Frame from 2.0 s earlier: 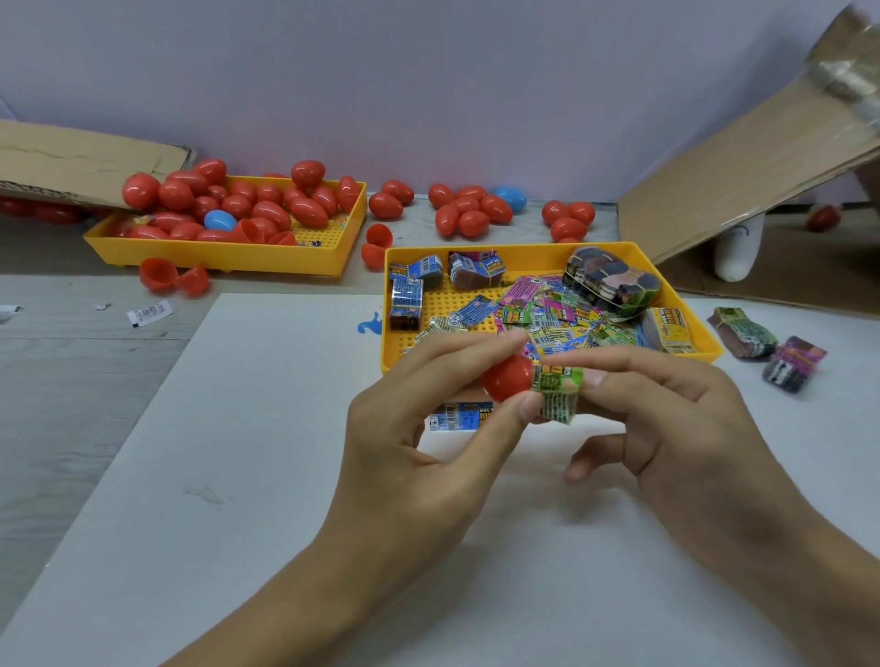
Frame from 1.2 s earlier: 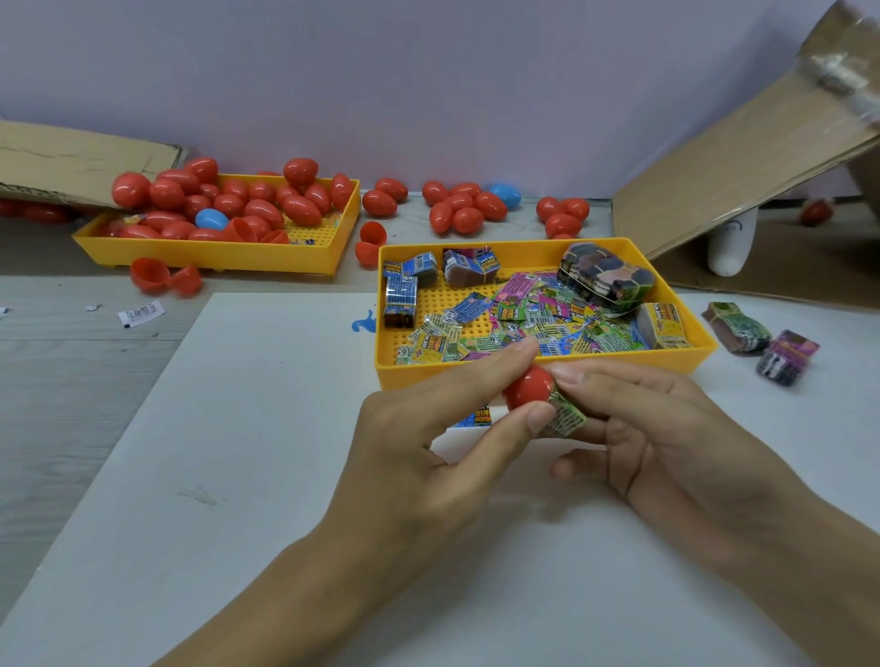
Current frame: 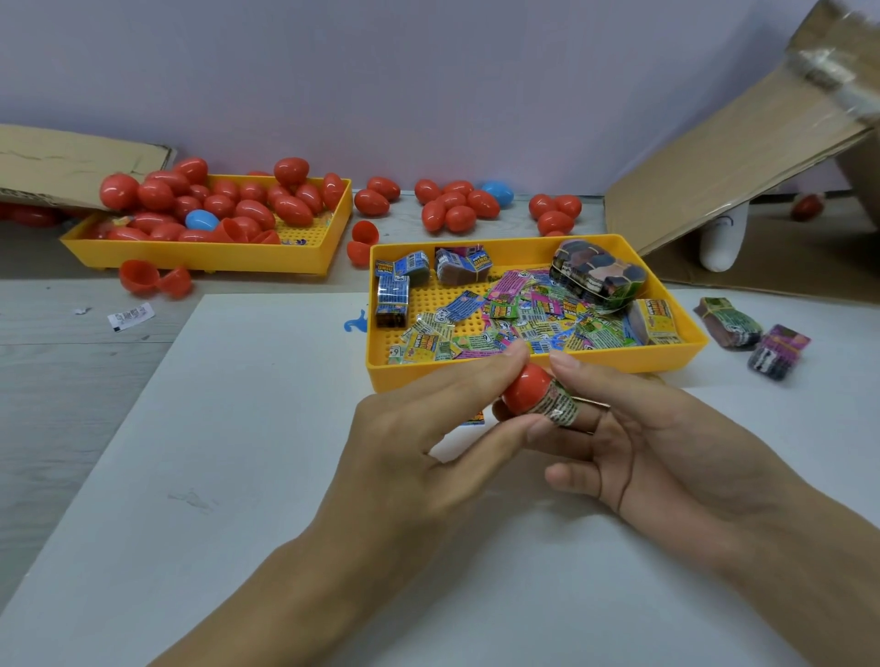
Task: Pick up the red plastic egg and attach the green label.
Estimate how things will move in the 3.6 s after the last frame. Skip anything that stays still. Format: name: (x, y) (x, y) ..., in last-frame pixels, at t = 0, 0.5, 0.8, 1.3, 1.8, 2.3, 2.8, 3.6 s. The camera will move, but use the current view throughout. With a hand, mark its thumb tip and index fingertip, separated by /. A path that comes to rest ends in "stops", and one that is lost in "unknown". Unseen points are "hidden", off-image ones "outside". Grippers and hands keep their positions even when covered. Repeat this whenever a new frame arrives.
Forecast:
red plastic egg: (529, 391) (526, 384) (525, 388) (534, 397) (550, 411) (531, 387) (530, 390) (521, 393)
green label sleeve: (555, 404) (553, 406) (554, 409) (554, 420) (554, 425) (552, 406) (545, 406) (522, 392)
left hand: (533, 421)/(521, 339) (523, 397)/(520, 335) (527, 406)/(520, 346) (538, 408)/(529, 342) (523, 404)/(540, 361) (529, 403)/(530, 334) (541, 401)/(534, 355) (483, 344)/(512, 406)
right hand: (541, 370)/(506, 373) (549, 361)/(499, 365) (543, 367)/(496, 369) (549, 378)/(503, 373) (552, 372)/(515, 368) (532, 372)/(509, 372) (525, 402)/(514, 387) (518, 432)/(516, 368)

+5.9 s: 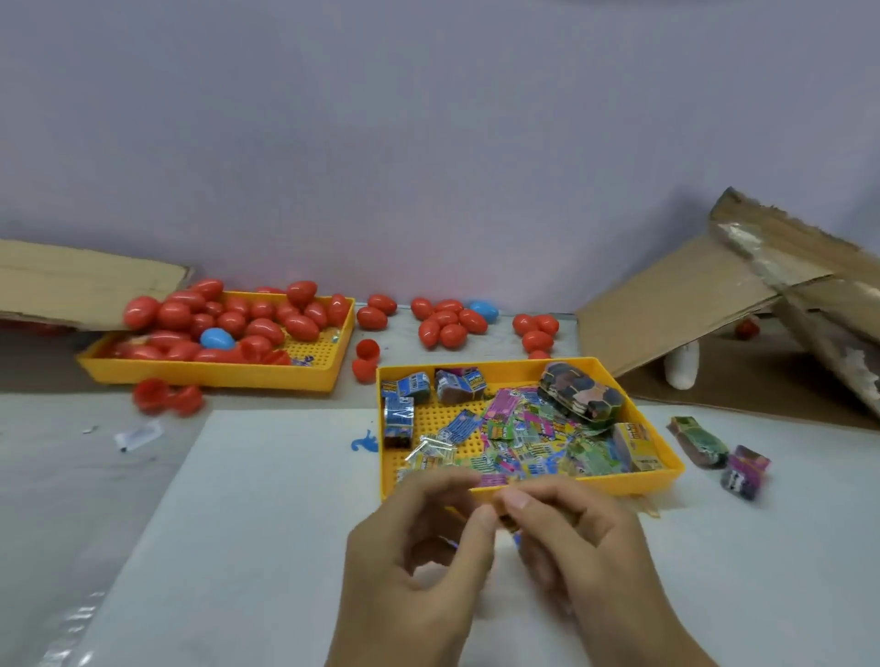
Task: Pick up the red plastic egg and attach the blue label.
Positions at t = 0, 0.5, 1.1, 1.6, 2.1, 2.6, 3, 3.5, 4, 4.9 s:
red plastic egg: (301, 327) (301, 327) (319, 310) (532, 501) (521, 500) (518, 503) (506, 492) (515, 502) (506, 497) (509, 494)
left hand: (509, 520)/(494, 479) (303, 296)/(312, 283) (340, 312)/(333, 285) (550, 538)/(521, 432) (520, 503)/(509, 473) (512, 504)/(499, 474) (446, 460)/(498, 480) (524, 538)/(505, 459) (483, 481)/(508, 498) (483, 485)/(504, 509)
right hand: (475, 514)/(487, 518) (514, 512)/(486, 503) (498, 486)/(493, 500) (573, 456)/(571, 543) (542, 470)/(550, 540) (546, 480)/(557, 554) (515, 525)/(513, 464) (561, 475)/(516, 497) (517, 535)/(526, 491) (517, 534)/(526, 487)

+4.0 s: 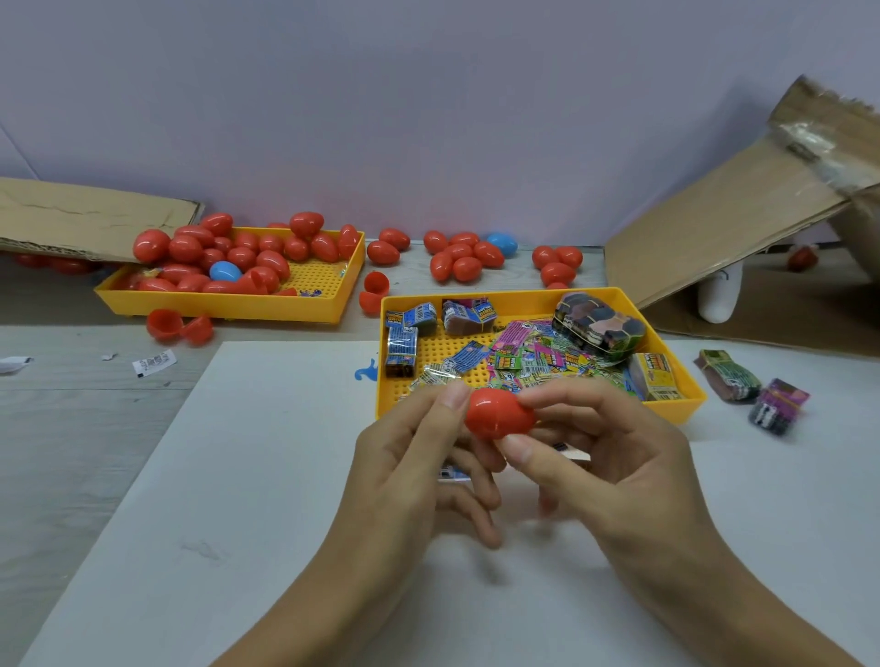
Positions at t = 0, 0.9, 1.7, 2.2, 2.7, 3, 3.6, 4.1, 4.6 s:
red plastic egg: (498, 414) (501, 411) (511, 417) (486, 416) (473, 414) (474, 420) (449, 446) (441, 445) (441, 446)
blue label sleeve: hidden hidden hidden hidden hidden (567, 396) (520, 439) (519, 430) (524, 431)
left hand: (469, 394)/(503, 418) (471, 398)/(497, 428) (486, 426)/(492, 398) (486, 418)/(479, 411) (463, 401)/(475, 382) (476, 398)/(483, 376) (506, 436)/(514, 440) (515, 436)/(508, 441) (504, 438)/(488, 435)
right hand: (509, 453)/(519, 407) (509, 452)/(520, 404) (515, 435)/(523, 397) (536, 424)/(561, 351) (551, 429)/(537, 395) (582, 393)/(584, 359) (539, 436)/(538, 382) (516, 462)/(516, 431) (542, 426)/(528, 433)

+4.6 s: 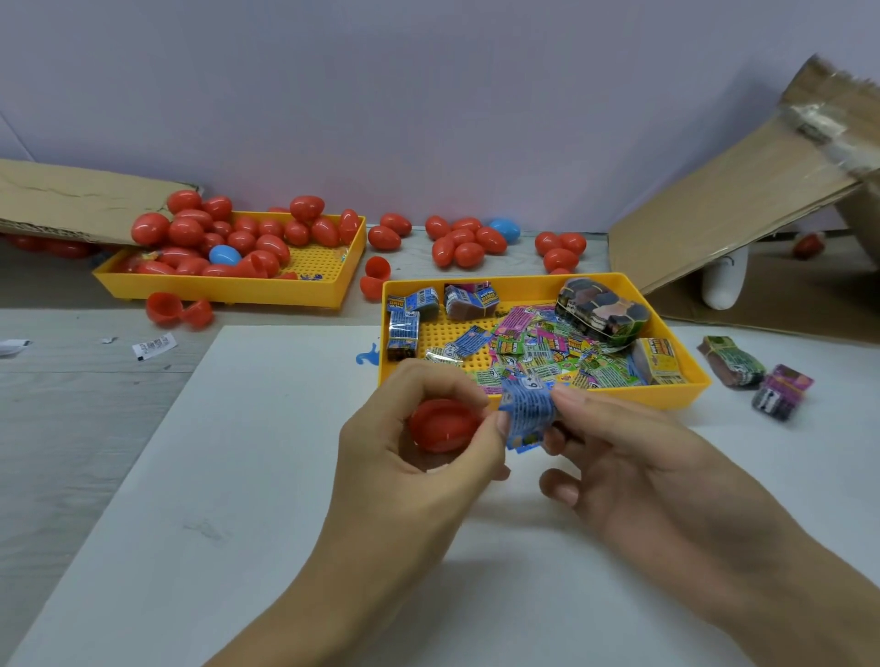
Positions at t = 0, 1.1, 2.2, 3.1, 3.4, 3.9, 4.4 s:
red plastic egg: (444, 426) (453, 445) (454, 464) (473, 409) (486, 402) (490, 410) (482, 413)
blue label sleeve: (528, 411) (527, 422) (518, 457) (528, 406) (541, 396) (537, 406) (525, 403)
left hand: (508, 418)/(491, 415) (507, 446)/(507, 439) (499, 475)/(504, 469) (518, 432)/(503, 383) (505, 435)/(516, 363) (516, 438)/(525, 356) (512, 425)/(511, 355)
right hand: (546, 405)/(531, 413) (551, 385)/(528, 423) (508, 495)/(512, 480) (535, 429)/(524, 430) (536, 424)/(531, 409) (575, 407)/(565, 486) (544, 424)/(554, 503)

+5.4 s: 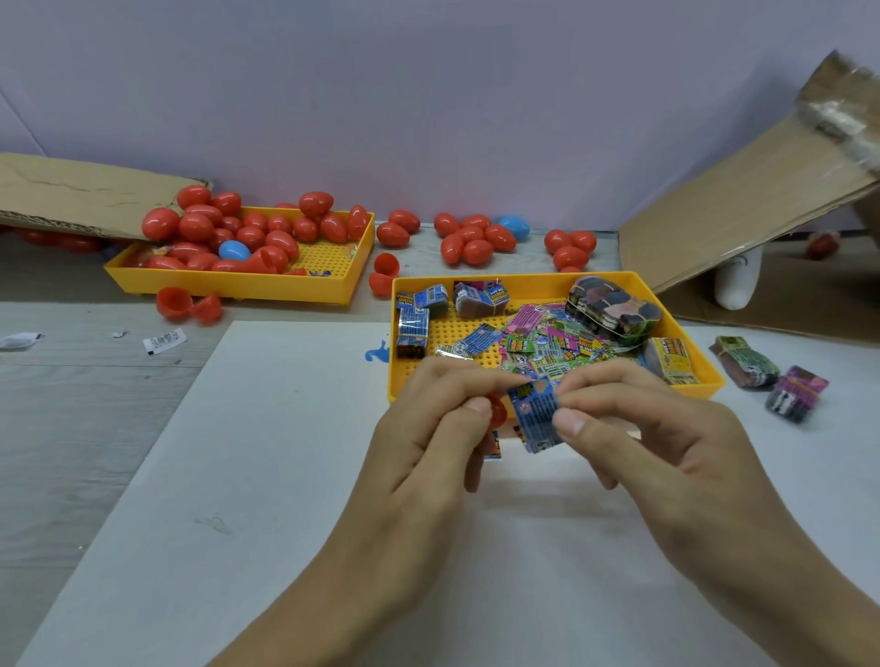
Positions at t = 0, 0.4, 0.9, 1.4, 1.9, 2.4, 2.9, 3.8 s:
red plastic egg: (494, 411) (460, 418) (469, 425) (494, 403) (501, 414) (500, 411) (501, 409) (532, 422)
blue label sleeve: (536, 414) (534, 431) (542, 430) (546, 418) (547, 422) (543, 427) (549, 425) (571, 434)
left hand: (494, 397)/(544, 396) (509, 397)/(536, 402) (520, 409)/(558, 391) (498, 420)/(536, 360) (515, 426)/(548, 366) (511, 416)/(546, 362) (536, 411)/(533, 351) (532, 428)/(547, 372)
right hand: (559, 424)/(544, 438) (571, 433)/(532, 426) (523, 454)/(536, 425) (550, 443)/(552, 415) (540, 440)/(549, 402) (555, 445)/(546, 433) (560, 439)/(569, 408) (590, 413)/(531, 403)

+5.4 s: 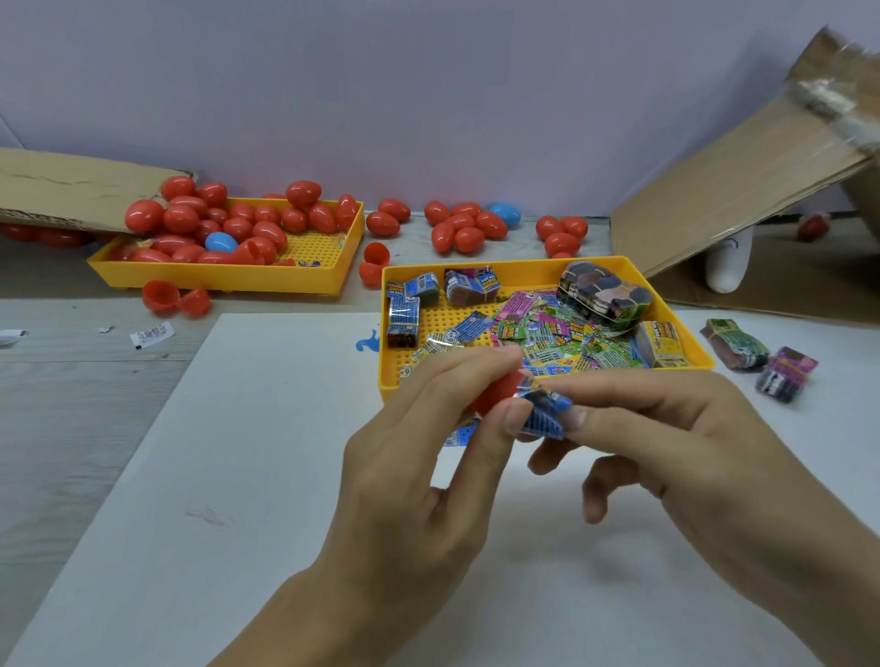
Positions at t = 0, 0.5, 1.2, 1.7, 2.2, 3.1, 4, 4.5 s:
red plastic egg: (500, 393) (528, 410) (542, 403) (542, 402) (533, 391) (532, 384) (519, 373) (805, 67)
blue label sleeve: (543, 411) (567, 428) (568, 423) (565, 418) (554, 401) (524, 384) (522, 373) (795, 69)
left hand: (517, 390)/(521, 341) (549, 425)/(544, 357) (537, 411)/(552, 337) (546, 428)/(543, 346) (535, 419)/(534, 337) (501, 392)/(522, 344) (516, 411)/(505, 346) (526, 432)/(498, 325)
right hand: (576, 411)/(532, 372) (556, 417)/(511, 433) (555, 394)/(516, 391) (556, 400)/(526, 400) (553, 375)/(510, 406) (536, 425)/(527, 353) (571, 397)/(563, 352) (824, 87)/(856, 19)

